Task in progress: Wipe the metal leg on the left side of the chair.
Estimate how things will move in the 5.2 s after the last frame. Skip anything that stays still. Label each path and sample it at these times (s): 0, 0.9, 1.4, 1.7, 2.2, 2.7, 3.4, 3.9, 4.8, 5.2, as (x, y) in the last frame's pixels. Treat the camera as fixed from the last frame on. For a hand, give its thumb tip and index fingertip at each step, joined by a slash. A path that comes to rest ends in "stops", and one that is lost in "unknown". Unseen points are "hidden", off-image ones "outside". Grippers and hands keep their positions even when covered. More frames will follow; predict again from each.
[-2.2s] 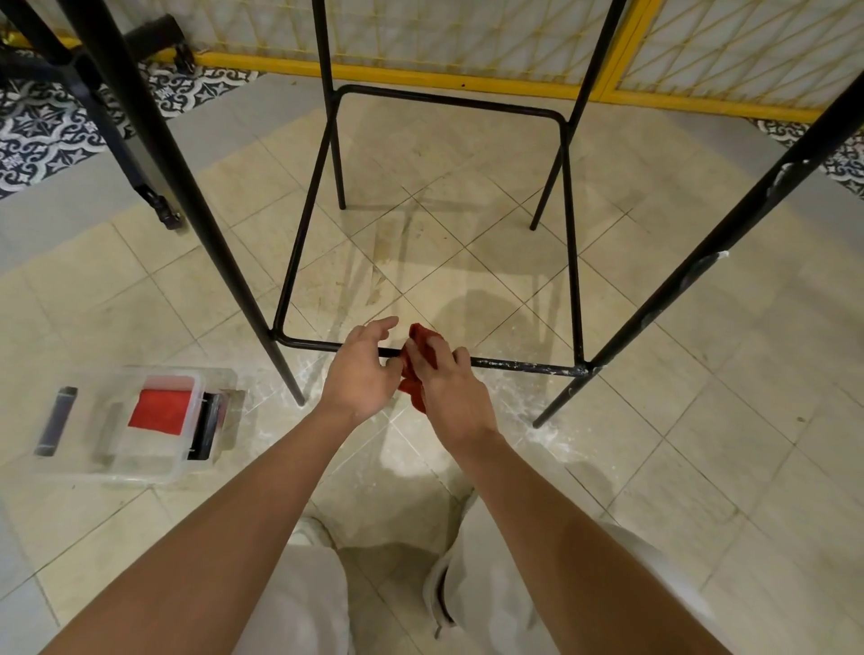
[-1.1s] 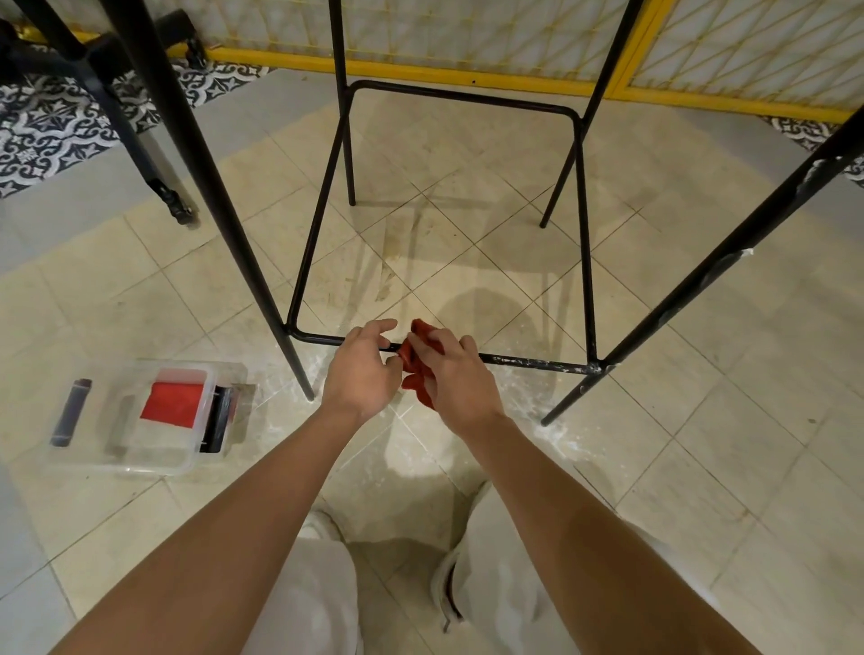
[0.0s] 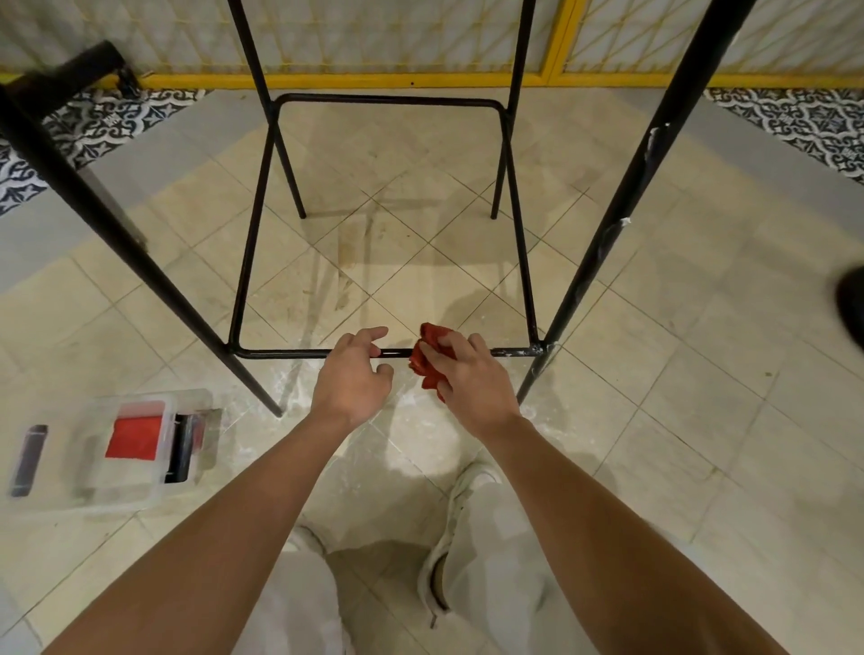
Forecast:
crumpled red cloth: (429, 358) (473, 354) (485, 361) (487, 355) (518, 360) (526, 364) (527, 366) (517, 352) (523, 321) (518, 295)
left hand: (382, 360)/(383, 323) (415, 367)/(419, 334) (502, 360)/(480, 333) (483, 361)/(476, 333) (520, 348)/(505, 327) (530, 350)/(521, 326) (532, 344)/(530, 316) (520, 330)/(519, 310) (537, 306)/(532, 306) (528, 272)/(535, 255)
right hand: (443, 385)/(426, 347) (482, 374)/(471, 339) (490, 386)/(488, 331) (520, 388)/(498, 341) (575, 370)/(575, 339) (557, 361)/(568, 332) (559, 355)/(574, 334) (563, 350)/(576, 329) (559, 352)/(568, 318) (562, 353)/(570, 318)

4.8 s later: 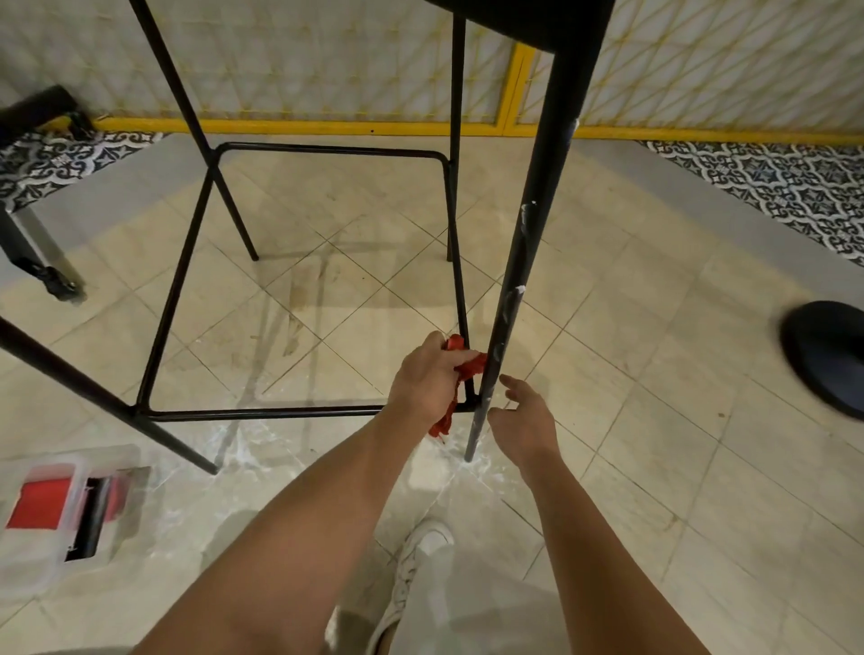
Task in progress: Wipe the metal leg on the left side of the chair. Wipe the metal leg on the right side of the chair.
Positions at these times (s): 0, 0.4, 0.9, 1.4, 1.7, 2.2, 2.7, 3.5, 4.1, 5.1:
crumpled red cloth: (456, 375) (451, 348) (461, 361) (468, 389) (467, 401) (463, 401) (467, 414) (435, 449) (545, 418) hidden
left hand: (469, 361)/(466, 359) (459, 325)/(468, 307) (462, 345)/(469, 337) (469, 387)/(479, 375) (456, 405)/(460, 384) (445, 423)/(458, 399) (439, 422)/(460, 395) (443, 425)/(455, 403) (506, 412)/(633, 329) unknown
right hand: (493, 408)/(504, 371) (496, 409)/(507, 370) (495, 411)/(506, 372) (496, 413)/(505, 376) (494, 414)/(505, 378) (501, 418)/(507, 379) (501, 423)/(506, 385) (498, 449)/(503, 403) (565, 365)/(558, 337) unknown

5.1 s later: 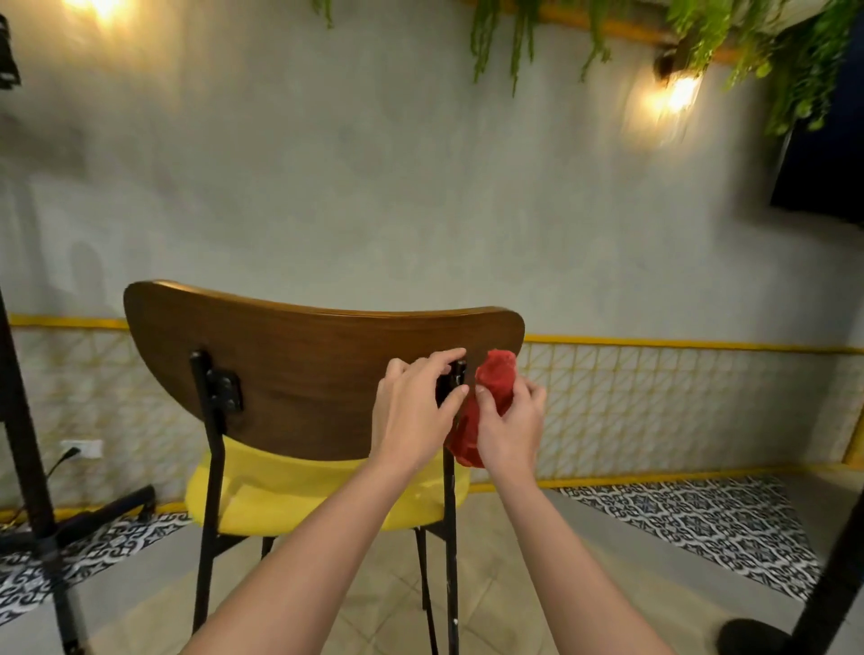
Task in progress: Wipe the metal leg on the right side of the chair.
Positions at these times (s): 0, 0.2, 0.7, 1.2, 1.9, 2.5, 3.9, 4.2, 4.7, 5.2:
crumpled red cloth: (486, 400) (483, 388) (464, 383) (459, 382) (455, 395) (462, 398) (457, 428) (445, 439) (440, 446) (443, 458)
left hand: (463, 380)/(461, 342) (454, 374)/(453, 339) (436, 369)/(440, 336) (431, 387)/(430, 348) (429, 401)/(427, 349) (423, 409)/(423, 354) (416, 440)/(424, 386) (411, 448)/(423, 389) (408, 459)/(420, 398) (402, 463)/(414, 401)
right hand: (482, 382)/(495, 366) (473, 374)/(517, 343) (452, 379)/(467, 369) (455, 384)/(457, 368) (458, 407)/(453, 379) (468, 401)/(465, 376) (466, 432)/(454, 411) (448, 441)/(440, 421) (456, 463)/(438, 445) (462, 479)/(444, 455)

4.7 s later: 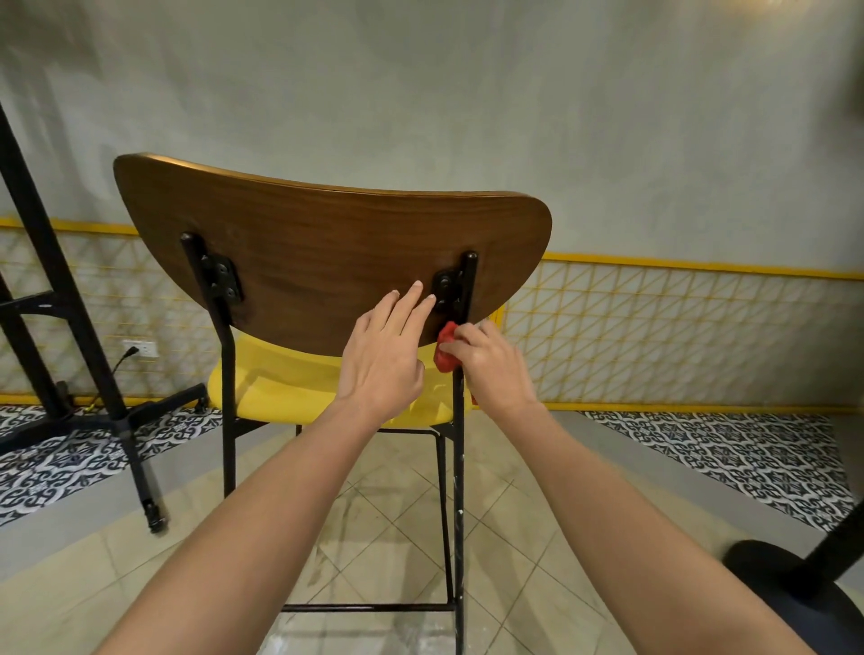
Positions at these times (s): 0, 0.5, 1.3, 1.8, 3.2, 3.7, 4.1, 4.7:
crumpled red cloth: (448, 348) (452, 361) (486, 322) (482, 307) (475, 382) (471, 393) (468, 404) (473, 415)
left hand: (411, 356)/(426, 294) (405, 360)/(420, 297) (419, 362)/(431, 299) (417, 362)/(430, 295) (426, 392)/(432, 331) (434, 413)/(432, 373) (443, 414)/(423, 369) (441, 414)/(422, 369)
right hand: (464, 366)/(446, 346) (471, 382)/(452, 357) (496, 317)/(490, 290) (488, 301)/(486, 273) (473, 372)/(467, 353) (467, 380)/(464, 362) (458, 383)/(467, 364) (464, 396)/(466, 380)

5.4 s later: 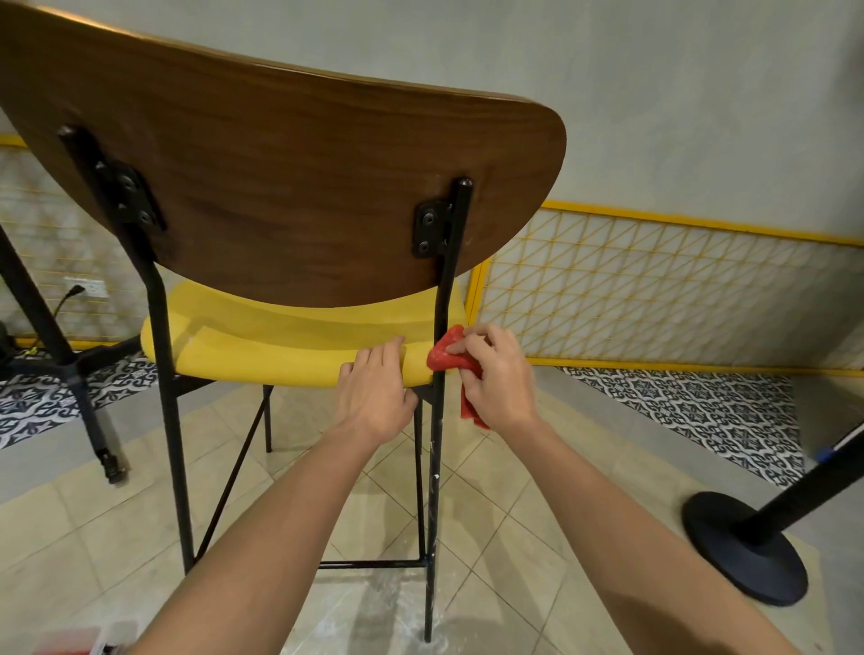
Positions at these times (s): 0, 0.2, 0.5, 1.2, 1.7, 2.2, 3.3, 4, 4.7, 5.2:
crumpled red cloth: (456, 363) (430, 341) (425, 379) (455, 355) (467, 372) (460, 395) (457, 434) (449, 430) (429, 447) (429, 450)
left hand: (416, 380)/(400, 326) (415, 381)/(398, 327) (411, 389)/(399, 328) (407, 389)/(400, 329) (406, 392)/(403, 338) (415, 398)/(409, 354) (405, 436)/(387, 401) (401, 430)/(389, 414) (387, 452)/(379, 428) (382, 458)/(371, 434)
right hand: (463, 366)/(453, 348) (436, 355)/(427, 331) (446, 410)/(426, 378) (464, 349)/(454, 325) (466, 361)/(460, 341) (461, 384)/(454, 367) (456, 426)/(448, 409) (451, 424)/(444, 403) (451, 470)/(434, 456) (451, 470)/(429, 457)

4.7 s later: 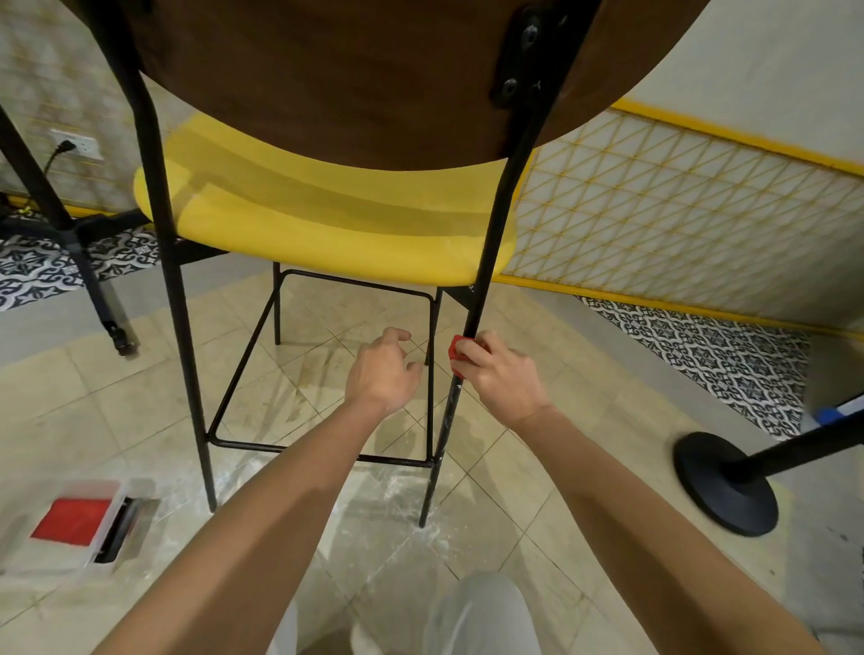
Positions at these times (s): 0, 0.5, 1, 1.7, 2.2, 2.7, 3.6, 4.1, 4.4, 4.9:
crumpled red cloth: (458, 355) (458, 358) (461, 352) (492, 342) (484, 376) (466, 389) (463, 404) (475, 387) (487, 395) (464, 396)
left hand: (413, 356)/(404, 330) (406, 360)/(395, 335) (404, 363)/(388, 338) (413, 357)/(398, 333) (416, 358)/(402, 335) (424, 369)/(412, 348) (405, 375)/(396, 354) (406, 375)/(396, 357) (411, 376)/(402, 358) (415, 384)/(408, 369)
right hand: (479, 381)/(463, 366) (478, 382)/(458, 365) (476, 374)/(459, 356) (494, 319)/(500, 297) (475, 350)/(480, 335) (457, 360)/(476, 354) (455, 375)/(474, 368) (467, 362)/(481, 344) (480, 384)/(478, 368) (467, 391)/(462, 376)

